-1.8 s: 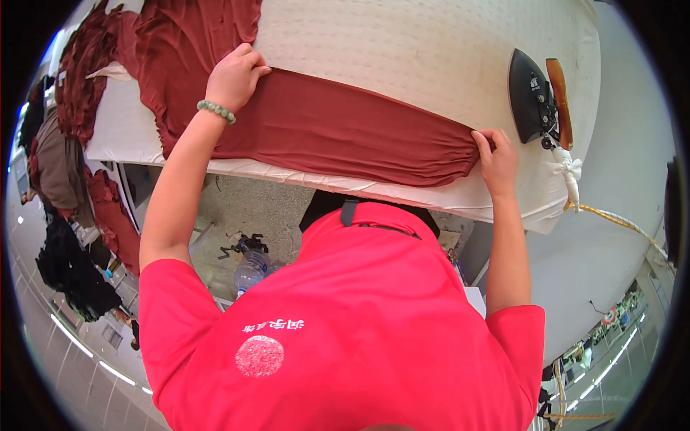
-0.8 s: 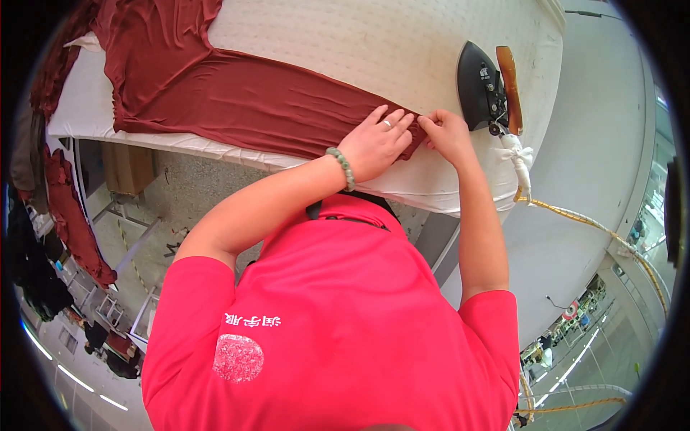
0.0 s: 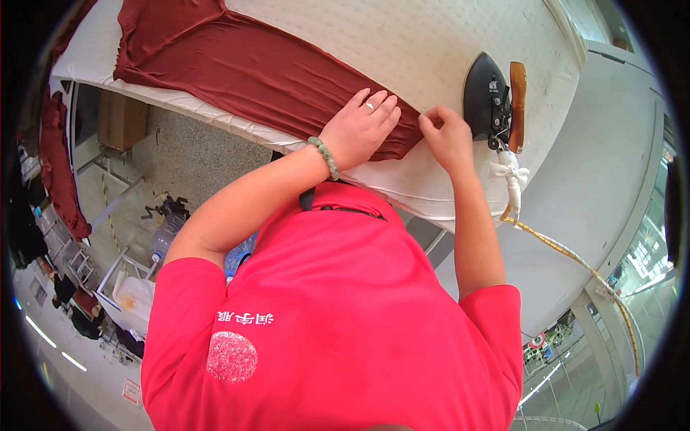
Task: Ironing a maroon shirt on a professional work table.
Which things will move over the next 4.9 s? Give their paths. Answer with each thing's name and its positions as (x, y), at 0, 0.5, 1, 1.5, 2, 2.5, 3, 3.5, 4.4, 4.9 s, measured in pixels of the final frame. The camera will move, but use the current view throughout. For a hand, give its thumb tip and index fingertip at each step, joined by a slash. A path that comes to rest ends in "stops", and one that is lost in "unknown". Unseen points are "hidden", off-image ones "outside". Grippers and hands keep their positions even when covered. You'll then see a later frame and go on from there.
maroon long-sleeved shirt: (232, 56) (236, 54) (243, 61) (252, 66) (248, 56) (239, 26) (237, 19) hidden (257, 24) (234, 28)
black steam iron with wooden handle: (492, 102) (492, 102) (400, 78) (392, 78) (372, 53) (400, 12) (465, 20) (465, 20) (465, 20) (405, 19)
left hand: (379, 128)/(396, 109) (403, 147)/(420, 126) (404, 147)/(418, 130) (227, 15)/(225, 10) (267, 5)/outside (193, 10)/outside (148, 66)/(148, 64) unknown
right hand: (422, 117)/(428, 119) (502, 94)/(516, 90) (425, 80)/(421, 52) (416, 83)/(418, 61) (389, 62)/(404, 52) (425, 23)/(445, 19) (469, 161)/(488, 165) (623, 138)/(611, 130) (483, 89)/(512, 73) (429, 35)/(452, 40)

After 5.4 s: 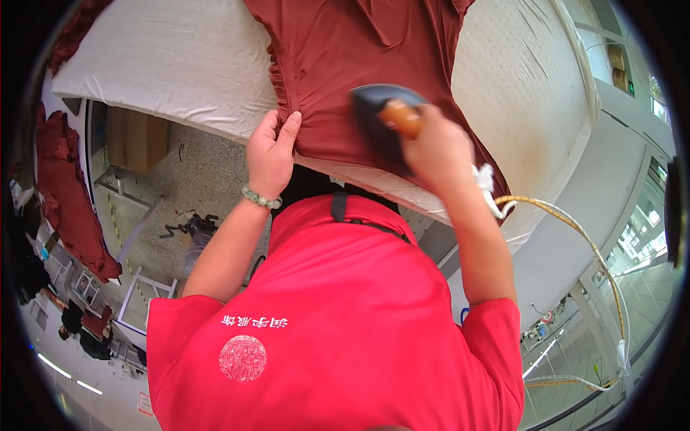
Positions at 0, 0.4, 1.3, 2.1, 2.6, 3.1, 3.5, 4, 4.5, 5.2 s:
maroon long-sleeved shirt: (361, 73) (369, 83) (382, 63) (377, 63) (393, 68) (392, 56) (398, 41) (417, 57) (390, 56) (388, 55)
black steam iron with wooden handle: (392, 123) (377, 150) (526, 159) (526, 159) (526, 157) (455, 108) (445, 96) (453, 145) (523, 125) (543, 95)
left hand: (295, 114)/(301, 120) (286, 113)/(292, 115) (214, 71)/(222, 54) outside (443, 6)/outside (452, 2)/outside outside outside (439, 1)/outside (438, 8)/outside
right hand: (409, 132)/(425, 123) (398, 167)/(413, 138) (473, 205)/(481, 187) (499, 221)/(499, 220) (536, 157)/(549, 159) (476, 119)/(486, 111) (448, 123)/(458, 106) (459, 176)/(466, 156) (530, 126)/(536, 129) (498, 103)/(515, 89)

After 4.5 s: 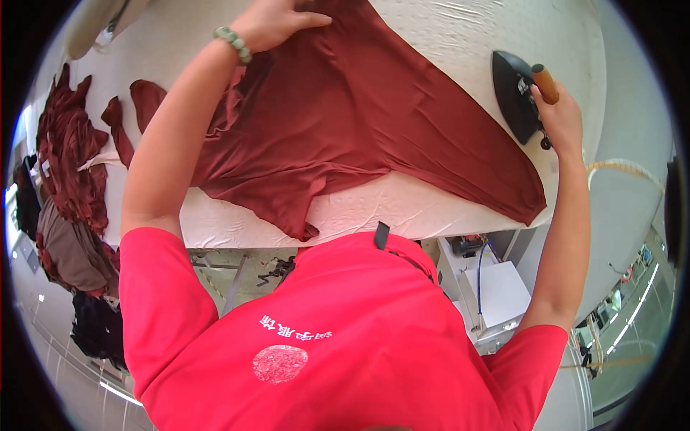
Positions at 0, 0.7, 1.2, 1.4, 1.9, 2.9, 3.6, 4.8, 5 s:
maroon long-sleeved shirt: (323, 124) (323, 121) (321, 124) (320, 117) (320, 116) (294, 126) (300, 131) (320, 124) (295, 116)
black steam iron with wooden handle: (522, 95) (510, 75) (510, 75) (510, 75) (512, 76) (320, 56) (490, 133) (553, 128) (556, 113)
left hand: (329, 20)/outside (336, 27)/outside (333, 6)/outside (333, 15)/outside (331, 17)/(322, 5) (279, 116)/(266, 111) (242, 145)/(237, 148) (239, 149)/(224, 136) (217, 173)/(204, 164)
right hand: (533, 87)/(543, 83) (466, 103)/(475, 76) (364, 200)/(369, 157) (369, 191)/(371, 156) (531, 91)/(552, 73) (335, 49)/(368, 37) (483, 152)/(501, 140) (559, 122)/(563, 124) (566, 106)/(575, 103)

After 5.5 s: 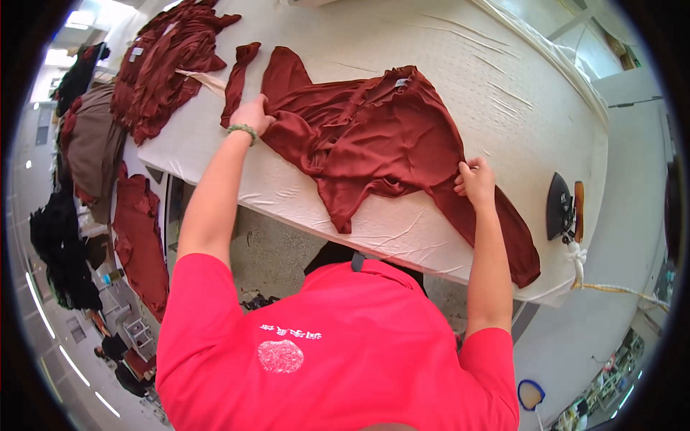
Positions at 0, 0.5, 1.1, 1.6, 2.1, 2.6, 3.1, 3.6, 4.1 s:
maroon long-sleeved shirt: (372, 140) (427, 174) (424, 139) (422, 147) (421, 139) (427, 124) (474, 145) (448, 147) (422, 198)
left hand: (266, 112)/(262, 100) (254, 53)/(246, 52) (354, 202)/(344, 162) (328, 177)/(326, 173) (339, 180)/(338, 157) (288, 123)/(294, 113) (131, 64)/(154, 34) unknown
right hand: (463, 166)/(471, 163) (618, 149)/(622, 152) (497, 244)/(508, 229) (505, 239)/(509, 230) (511, 229)/(512, 221) (575, 220)/(575, 210) (652, 282)/(658, 261) unknown

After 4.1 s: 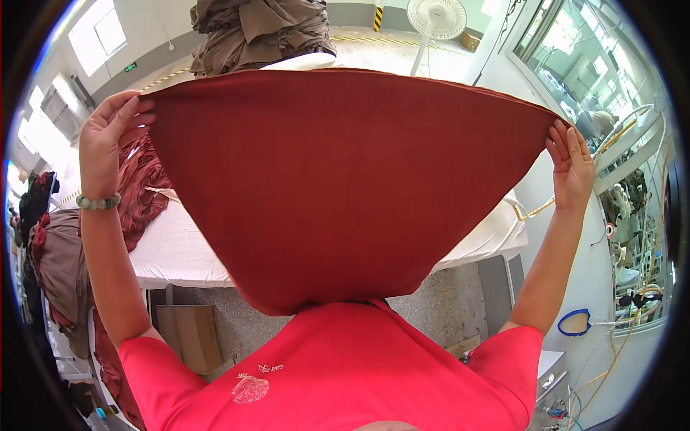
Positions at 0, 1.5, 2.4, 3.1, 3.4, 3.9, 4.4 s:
maroon long-sleeved shirt: (345, 183) (323, 163) (329, 191) (325, 182) (324, 187) (323, 184) (323, 181)
left hand: (132, 102)/(139, 95) (228, 211)/(233, 215) (234, 241)/(234, 235) (268, 146)/(269, 140) (285, 147)/(280, 137) (263, 132)/(258, 123) (290, 115)/(288, 111)
right hand: (569, 134)/(561, 122) (450, 181)/(447, 183) (435, 221)/(436, 223) (384, 116)/(394, 101) (343, 121)/(357, 108) (342, 118)/(354, 109) (340, 115)/(344, 112)

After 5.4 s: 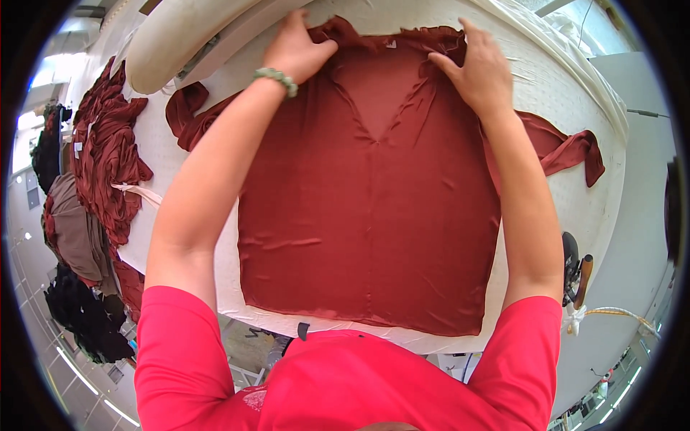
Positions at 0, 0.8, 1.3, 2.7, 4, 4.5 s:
maroon long-sleeved shirt: (370, 183) (369, 182) (373, 193) (365, 213) (378, 200) (367, 179)
left hand: (325, 36)/(311, 18) (359, 63)/(372, 56) (372, 107)/(397, 88) (383, 134)/(372, 114) (251, 282)/(239, 266) (327, 315)/(325, 303)
right hand: (441, 43)/(458, 26) (403, 53)/(409, 45) (340, 276)/(351, 243) (370, 309)/(361, 312) (485, 311)/(495, 311) (477, 306)/(476, 306)

